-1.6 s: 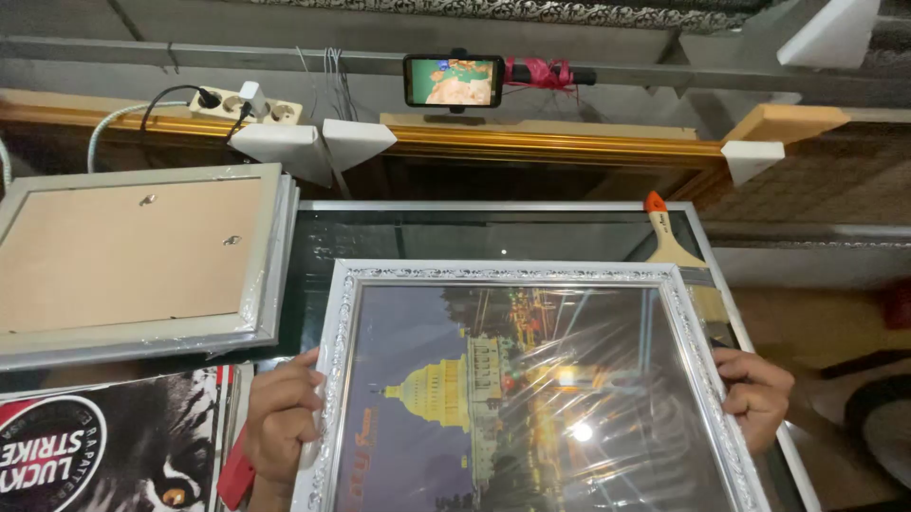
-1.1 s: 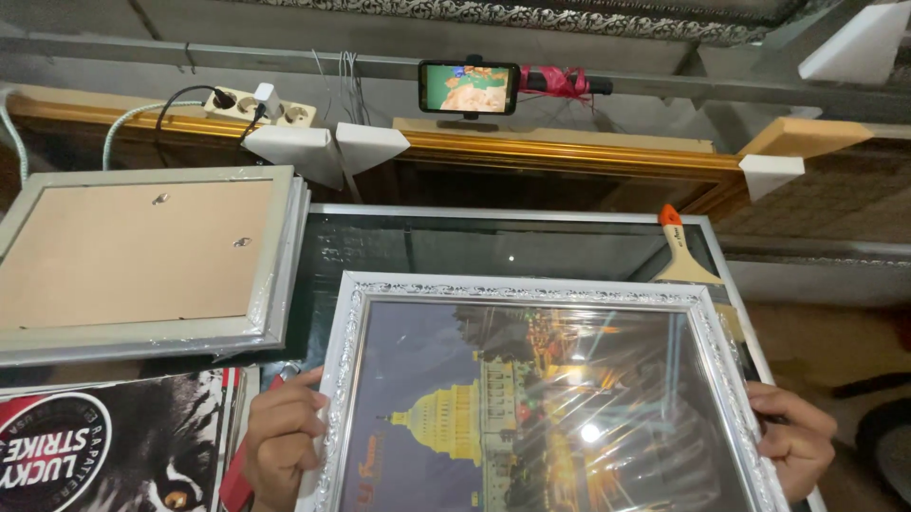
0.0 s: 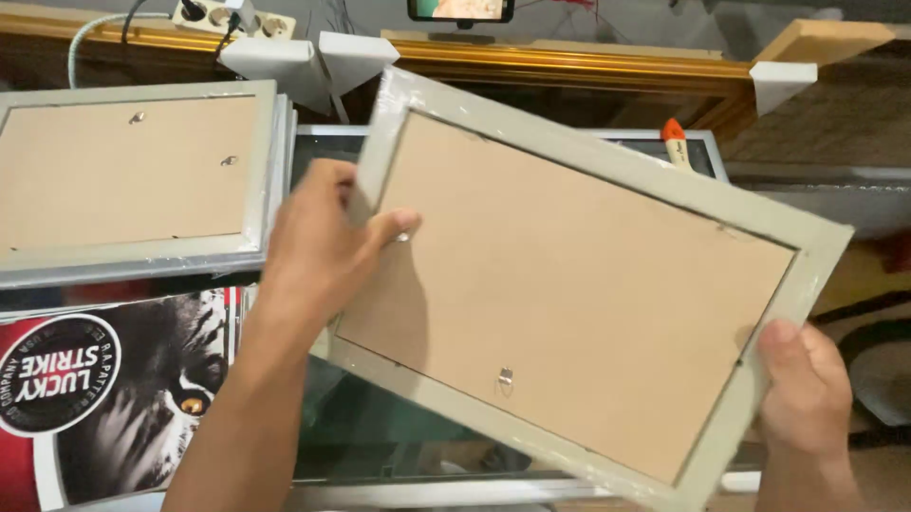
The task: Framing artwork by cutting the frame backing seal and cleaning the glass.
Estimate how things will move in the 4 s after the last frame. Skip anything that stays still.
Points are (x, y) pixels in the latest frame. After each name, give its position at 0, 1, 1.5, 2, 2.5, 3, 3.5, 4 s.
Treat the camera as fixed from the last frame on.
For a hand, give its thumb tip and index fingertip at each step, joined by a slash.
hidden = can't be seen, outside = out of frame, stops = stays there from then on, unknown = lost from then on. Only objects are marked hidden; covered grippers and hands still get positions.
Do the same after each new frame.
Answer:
ornate white frame with Capitol picture: (562, 292) (690, 265) outside outside (587, 309) (575, 291) stops
left hand: (409, 225)/(359, 188) (341, 50)/(397, 93) (462, 223)/(428, 185) (457, 217)/(423, 182) (439, 211)/(413, 181) (434, 213)/(410, 181) (439, 215)/(415, 183) (434, 261)/(410, 221)
right hand: (780, 332)/(744, 335) (848, 426)/(798, 431) (710, 499)/(704, 492) (640, 502)/(640, 490) (609, 411)/(614, 396) (606, 366)/(611, 349) (607, 510)/(604, 507) (531, 252)/(546, 210)

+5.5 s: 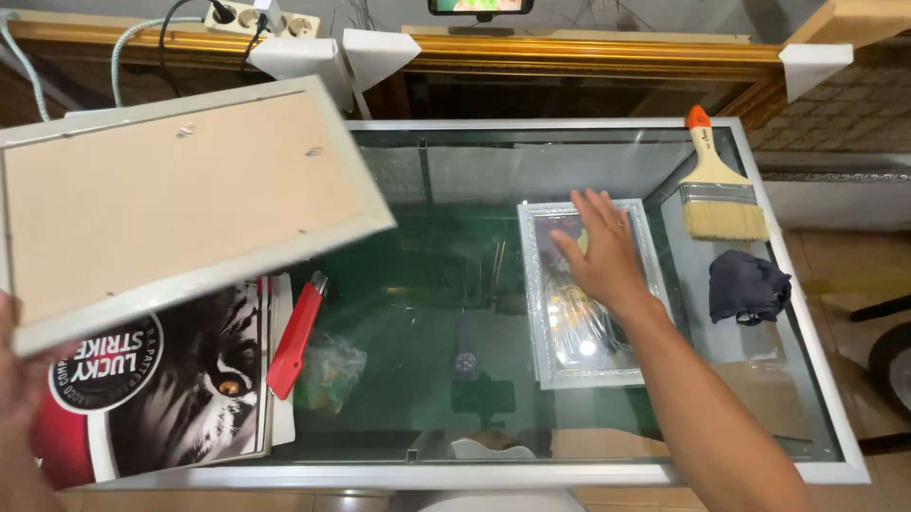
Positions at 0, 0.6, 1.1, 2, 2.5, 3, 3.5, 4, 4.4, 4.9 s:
cream picture frame with tan backing board: (174, 203) (511, 289) (509, 300) stops
red utility knife: (296, 337) (296, 337) (296, 337) (296, 337) (294, 309) (409, 283) (438, 256) (398, 293) (415, 358) (428, 221)
left hand: outside/(37, 307) (369, 343)/(380, 342) (378, 361)/(358, 340) (404, 230)/(399, 201) (306, 313)/(282, 291) (410, 262)/(393, 239) (385, 199)/(384, 195) (386, 207)/(382, 192) (387, 207)/(383, 195) (394, 208)/(387, 203)
right hand: (556, 236)/(572, 198) (661, 330)/(664, 313) (648, 347)/(660, 335) (589, 248)/(599, 208) (589, 248)/(600, 210) (532, 303)/(537, 226) (464, 276)/(443, 235) (417, 309)/(404, 279) (446, 365)/(424, 343) (453, 228)/(434, 224)

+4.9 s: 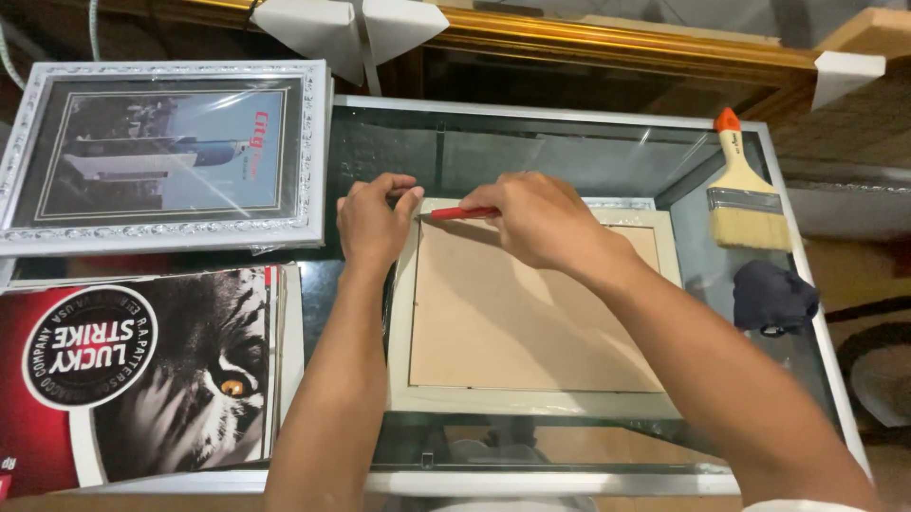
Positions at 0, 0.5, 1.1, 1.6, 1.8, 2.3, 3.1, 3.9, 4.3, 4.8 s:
red utility knife: (484, 213) (671, 214) (694, 264) (723, 398) (580, 299) (449, 255) (546, 373) (567, 278) (465, 212) (571, 209)
right hand: (494, 222)/(471, 216) (695, 223)/(674, 214) (710, 276)/(690, 264) (735, 393)/(723, 406) (599, 338)/(568, 279) (451, 278)/(439, 239) (578, 375)/(536, 378) (620, 276)/(571, 278) (498, 213)/(455, 216) (598, 212)/(560, 212)

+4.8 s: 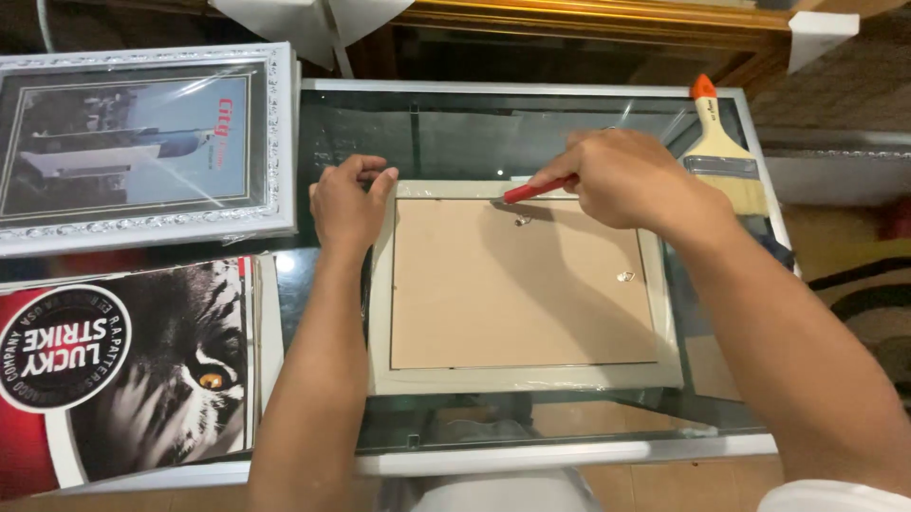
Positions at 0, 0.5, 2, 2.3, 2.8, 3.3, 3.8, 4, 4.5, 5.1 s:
red utility knife: (549, 185) (671, 188) (581, 288) (437, 233) (423, 254) (437, 379) (479, 356) (557, 353) (708, 345) (434, 215)
right hand: (578, 187)/(540, 190) (712, 194)/(667, 191) (601, 317)/(576, 275) (444, 253)/(432, 226) (426, 264)/(425, 255) (463, 397)/(442, 381) (544, 368)/(486, 357) (625, 360)/(565, 347) (790, 346)/(719, 327) (439, 226)/(424, 206)

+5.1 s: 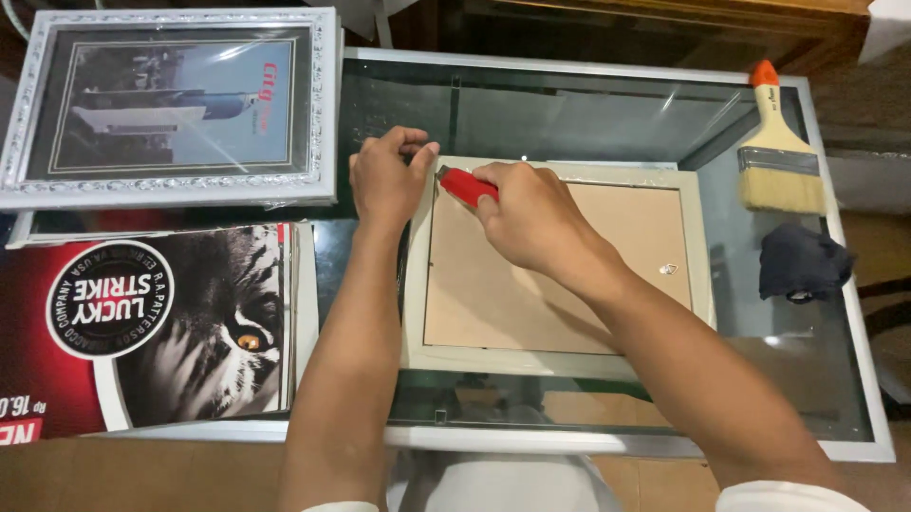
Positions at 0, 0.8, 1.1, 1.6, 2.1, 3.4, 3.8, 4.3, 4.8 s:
red utility knife: (480, 193) (496, 192) (484, 165) (624, 175) (753, 201) (689, 300) (482, 212) (468, 253) (463, 350)
right hand: (485, 205)/(469, 183) (529, 207)/(491, 199) (518, 167)/(484, 169) (665, 177)/(628, 174) (781, 213)/(751, 193) (706, 334)/(685, 292) (488, 233)/(475, 202) (475, 272)/(470, 252) (506, 373)/(469, 347)

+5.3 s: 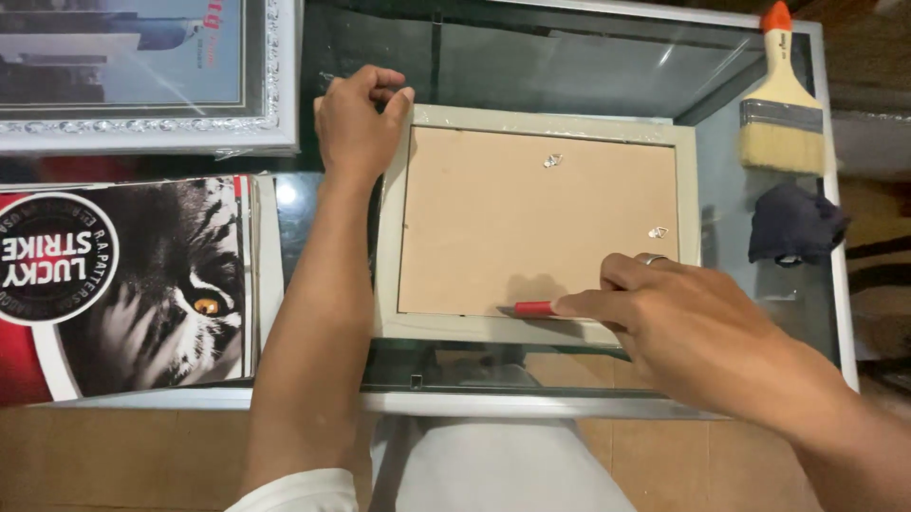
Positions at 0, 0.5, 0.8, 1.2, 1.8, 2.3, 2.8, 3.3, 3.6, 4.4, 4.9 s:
red utility knife: (557, 309) (718, 317) (683, 254) (467, 164) (447, 309) (473, 130) (562, 131) (732, 143) (730, 167) (702, 280) (448, 151)
right hand: (620, 320)/(570, 308) (832, 339)/(754, 317) (722, 281)/(697, 234) (474, 182)/(462, 150) (463, 326)/(447, 300) (506, 132)/(471, 121) (606, 129)/(564, 128) (782, 154)/(739, 141) (756, 184)/(725, 165) (725, 309)/(708, 265) (459, 175)/(453, 153)

